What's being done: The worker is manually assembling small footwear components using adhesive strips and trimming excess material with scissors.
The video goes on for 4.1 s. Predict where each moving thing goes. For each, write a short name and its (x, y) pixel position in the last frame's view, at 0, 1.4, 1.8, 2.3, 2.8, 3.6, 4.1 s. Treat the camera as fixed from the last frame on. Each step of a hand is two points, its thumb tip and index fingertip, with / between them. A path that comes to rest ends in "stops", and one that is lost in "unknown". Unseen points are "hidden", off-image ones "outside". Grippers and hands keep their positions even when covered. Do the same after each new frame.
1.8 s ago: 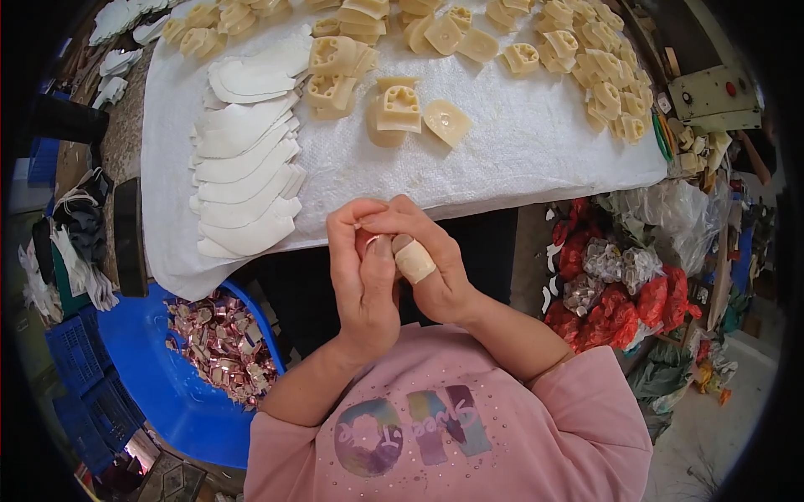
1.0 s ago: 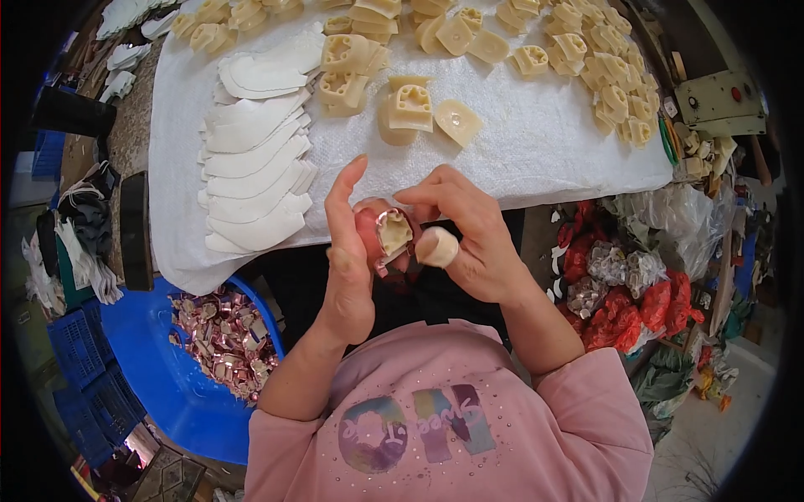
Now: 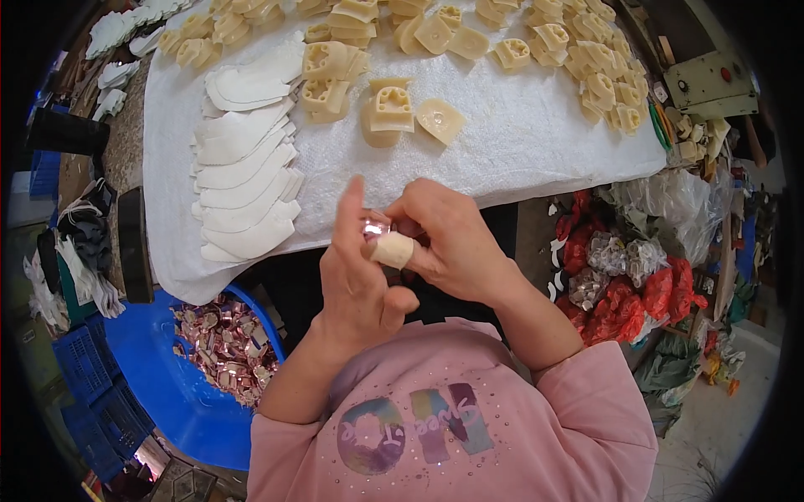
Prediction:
heel block wrapped in pink foil: (377, 232) (391, 239) (378, 238) (370, 236) (273, 261) hidden hidden
curved white and pink foil strip: hidden hidden hidden hidden hidden (247, 55) (260, 195)
left hand: (422, 308)/(345, 183) (415, 235)/(371, 219) (404, 233)/(360, 219) (381, 258)/(368, 231) (265, 273)/(259, 256) (205, 265)/(182, 243) (232, 200)/(252, 205)
right hand: (380, 243)/(384, 216) (417, 202)/(385, 212) (396, 214)/(377, 204) (383, 246)/(373, 223) (312, 242)/(308, 208) (308, 52)/(291, 51) (351, 193)/(317, 174)

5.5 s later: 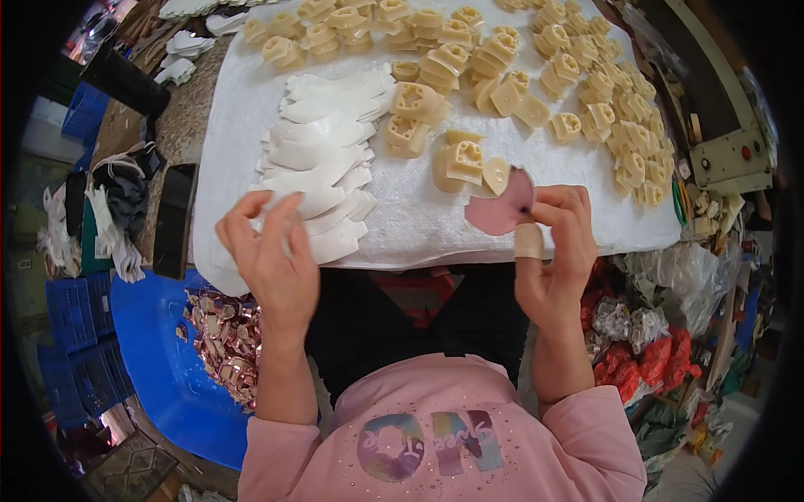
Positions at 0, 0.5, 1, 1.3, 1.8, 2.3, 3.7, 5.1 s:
beige plastic heel block: (496, 174) (496, 174) (503, 200) (502, 201) (448, 273) (444, 267) (450, 273) (462, 272)
curved white and pink foil strip: (500, 210) (411, 229) (404, 223) (407, 229) (406, 243) (397, 254) (439, 269) (461, 262)
left hand: (298, 223)/(290, 188) (417, 232)/(428, 215) (378, 220)/(404, 198) (380, 228)/(408, 208) (405, 252)/(437, 227) (405, 259)/(430, 233) (445, 272)/(438, 266) (443, 290)/(455, 282)
right hand: (527, 226)/(530, 210) (512, 211)/(520, 186) (516, 223)/(513, 196) (510, 220)/(508, 193) (457, 269)/(471, 261) (453, 268)/(463, 255) (457, 285)/(460, 274) (490, 277)/(472, 263)

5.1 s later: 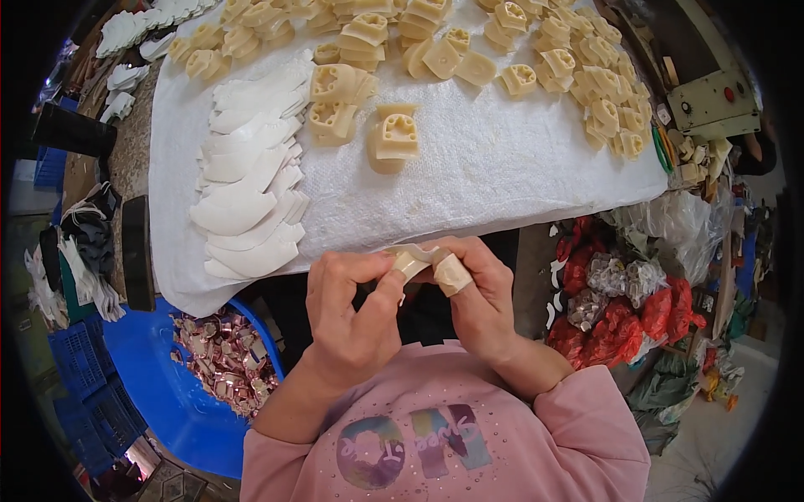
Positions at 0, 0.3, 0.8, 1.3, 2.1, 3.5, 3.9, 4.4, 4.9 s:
beige plastic heel block: (410, 262) (401, 263) (407, 275) (410, 258) (414, 256) (397, 264) (389, 249) (406, 249) (424, 267)
curved white and pink foil strip: (407, 251) (413, 261) (411, 290) (408, 246) (395, 259) (387, 257) (372, 237) (400, 275) (421, 290)
left hand: (394, 284)/(400, 276) (389, 276)/(385, 275) (401, 291)/(397, 297) (401, 264)/(391, 254) (415, 307)/(406, 279) (393, 261)/(374, 204) (332, 257)/(359, 187) (418, 275)/(397, 225) (429, 276)/(411, 241)
right hand: (443, 263)/(421, 249) (441, 245)/(413, 242) (410, 270)/(390, 237) (411, 255)/(412, 243) (422, 273)/(414, 213) (412, 270)/(382, 235) (415, 242)/(392, 207) (428, 229)/(413, 231) (432, 238)/(421, 240)

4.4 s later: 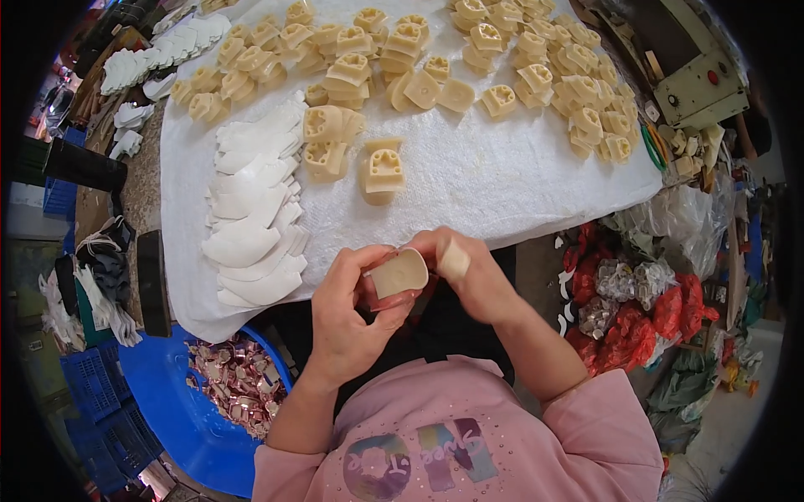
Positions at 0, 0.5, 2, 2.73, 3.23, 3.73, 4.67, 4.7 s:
beige plastic heel block: (398, 274) (416, 289) (429, 240) (423, 256) (395, 276) stops
curved white and pink foil strip: (394, 297) (415, 311) (427, 221) (417, 239) (377, 268) (382, 277) (375, 267) (375, 267)
scissors with green and yellow handles: (655, 144) (655, 144) (655, 140) (681, 170) (493, 278) (494, 279) (487, 274) (487, 275)
left hand: (411, 297)/(389, 252) (423, 297)/(402, 266) (402, 225)/(423, 200) (407, 260)/(420, 216) (398, 300)/(384, 239) (416, 300)/(384, 248) (403, 296)/(380, 239) (403, 296)/(381, 238)
right hand: (417, 254)/(405, 256) (422, 262)/(413, 264) (665, 157)/(666, 135) (668, 174)/(692, 165) (505, 311)/(508, 256) (506, 308)/(503, 260) (495, 300)/(495, 258) (495, 299)/(495, 258)

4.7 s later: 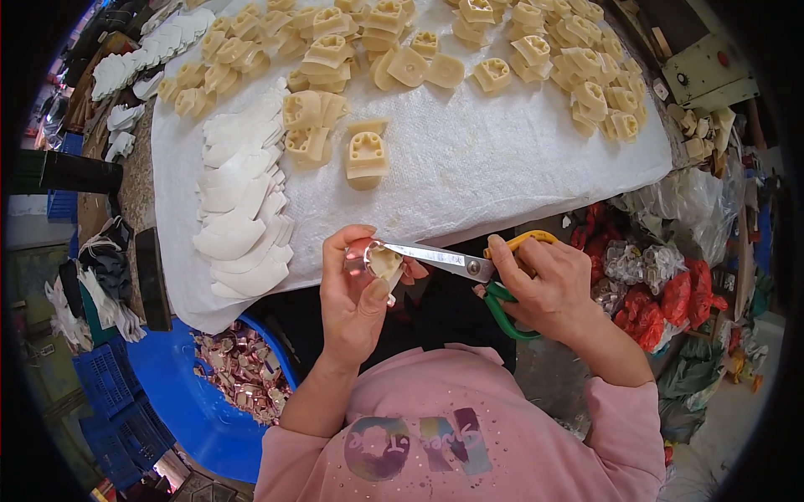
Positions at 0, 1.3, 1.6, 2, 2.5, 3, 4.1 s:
beige plastic heel block: (378, 262) (393, 275) (395, 269) (382, 261) (385, 260) (376, 259) (374, 274)
curved white and pink foil strip: (358, 257) (390, 256) (396, 250) (378, 250) (385, 242) (365, 242) (362, 264)
scissors with green and yellow handles: (474, 266) (502, 269) (584, 259) (687, 152) (659, 118) (641, 132) (641, 132)
left hand: (385, 289)/(367, 226) (370, 277)/(404, 241) (377, 266)/(401, 229) (401, 250)/(399, 240) (374, 233)/(389, 221) (329, 239)/(370, 203) (324, 264)/(358, 217)
right hand: (491, 287)/(489, 244) (500, 289)/(505, 249) (556, 256)/(586, 215) (685, 146)/(698, 138) (666, 124)/(669, 111) (560, 183)/(552, 163) (370, 284)/(358, 252)

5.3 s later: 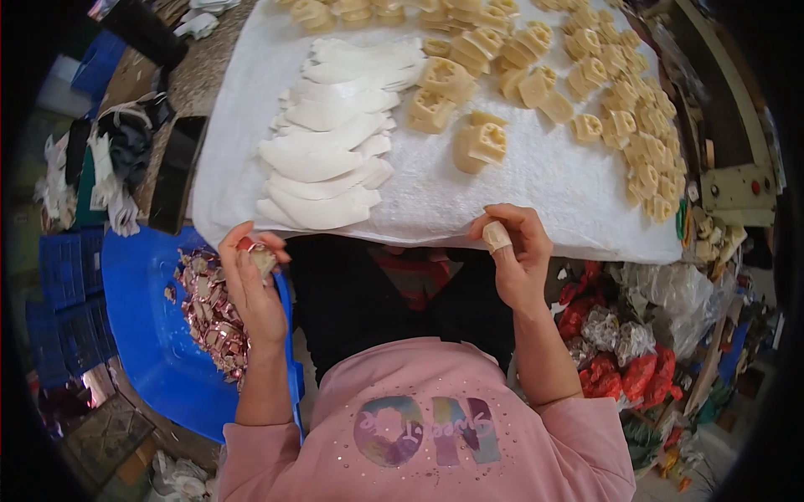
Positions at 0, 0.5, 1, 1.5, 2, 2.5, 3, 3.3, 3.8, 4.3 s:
curved white strip: (314, 156) (314, 156) (337, 120) (321, 165) (548, 109) (510, 115) (388, 211) (424, 150) (483, 188) (486, 194)
curved white strip: hidden hidden hidden (311, 149) (320, 149) (329, 159) stops
beige plastic heel block: (467, 157) (467, 157) (467, 157) (467, 157) (467, 157) (467, 157) (467, 157) (467, 157) (512, 151) (558, 150)
beige plastic heel block: hidden hidden hidden hidden hidden hidden hidden hidden (490, 149) (536, 150)
beige plastic heel block: (487, 119) (487, 119) (487, 119) (487, 119) (487, 119) (487, 119) (487, 119) (487, 119) (487, 119) (527, 130)
left hand: (243, 250)/(252, 224) (230, 280)/(219, 258) (327, 223)/(330, 200) (345, 161)/(293, 116) (311, 170)/(270, 132) (313, 181)/(270, 139) (381, 204)/(409, 197) (406, 152)/(440, 136) (489, 203)/(496, 163) (491, 209)/(500, 177)
right hand: (488, 230)/(486, 211) (383, 174)/(366, 148) (386, 170)/(387, 158) (389, 194)/(378, 183) (568, 205)/(569, 183) (518, 202)/(524, 181) (474, 237)/(472, 210) (500, 178)/(489, 142) (522, 179)/(517, 140) (571, 173)/(578, 147)

